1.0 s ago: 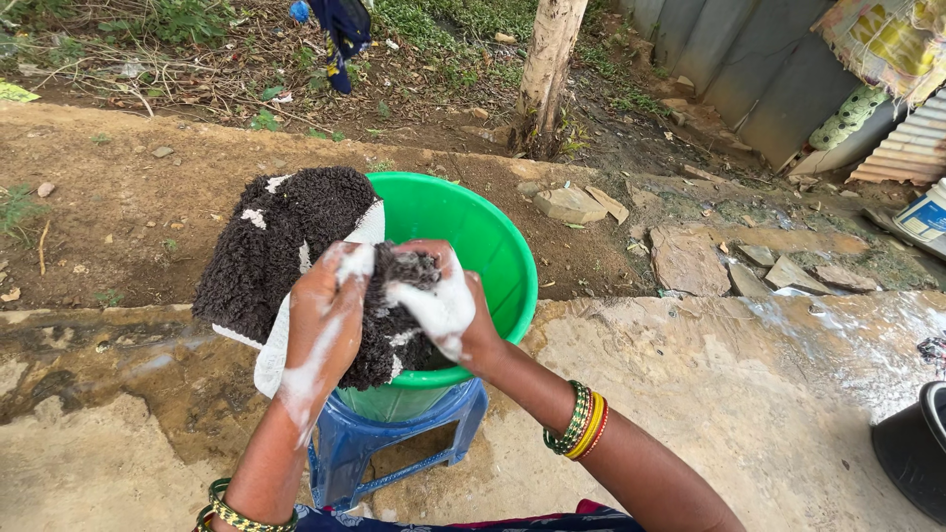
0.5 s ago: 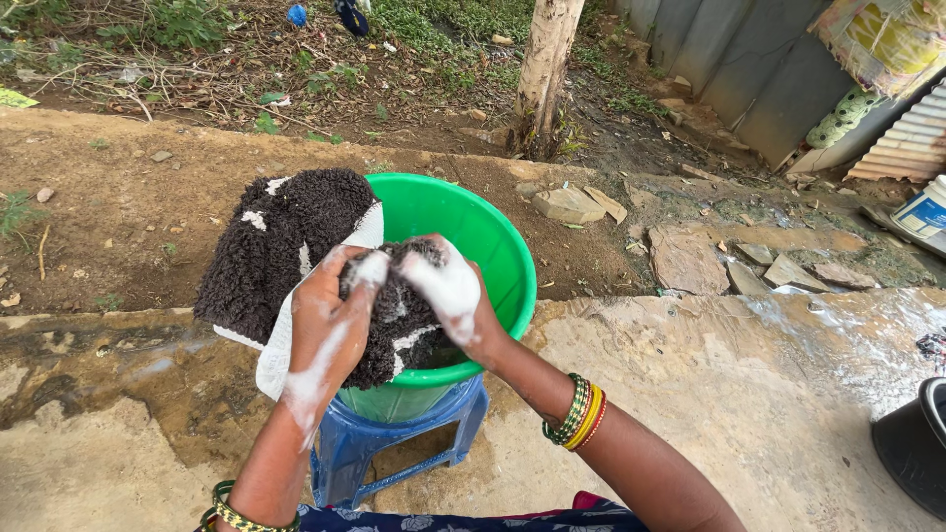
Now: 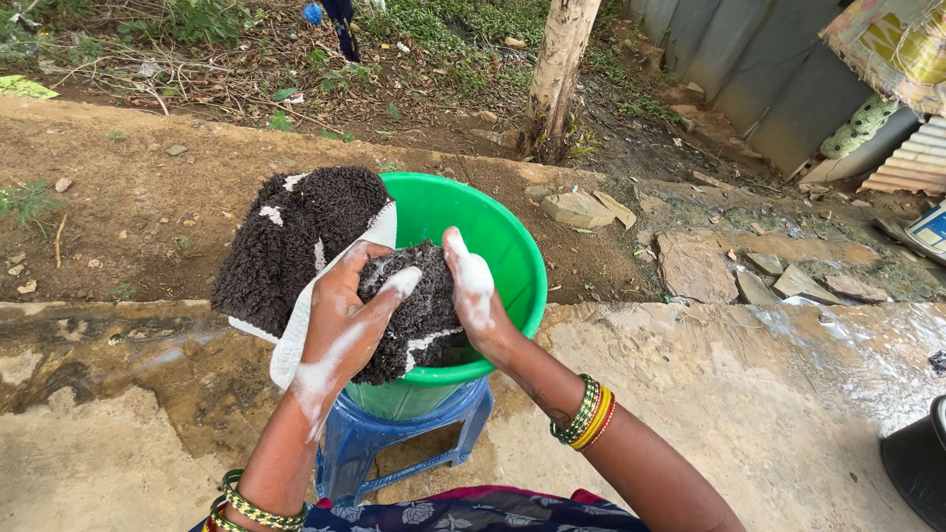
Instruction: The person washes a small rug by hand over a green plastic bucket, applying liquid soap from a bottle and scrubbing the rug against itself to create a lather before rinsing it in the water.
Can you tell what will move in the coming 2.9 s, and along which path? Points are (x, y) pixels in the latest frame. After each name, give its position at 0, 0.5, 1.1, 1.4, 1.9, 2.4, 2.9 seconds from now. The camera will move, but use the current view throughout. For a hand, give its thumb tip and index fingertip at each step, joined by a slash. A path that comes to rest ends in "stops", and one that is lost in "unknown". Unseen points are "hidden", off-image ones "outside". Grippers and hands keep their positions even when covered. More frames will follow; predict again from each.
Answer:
left hand: (405, 278)/(398, 262) (394, 270)/(404, 251) (391, 295)/(393, 253) (386, 289)/(388, 251) (399, 270)/(398, 255) (402, 266)/(403, 254) (410, 274)/(407, 266)
right hand: (447, 243)/(449, 264) (431, 263)/(431, 261) (428, 248)/(435, 277) (408, 284)/(414, 269) (415, 278)/(415, 262) (449, 287)/(451, 280) (430, 307)/(440, 290)

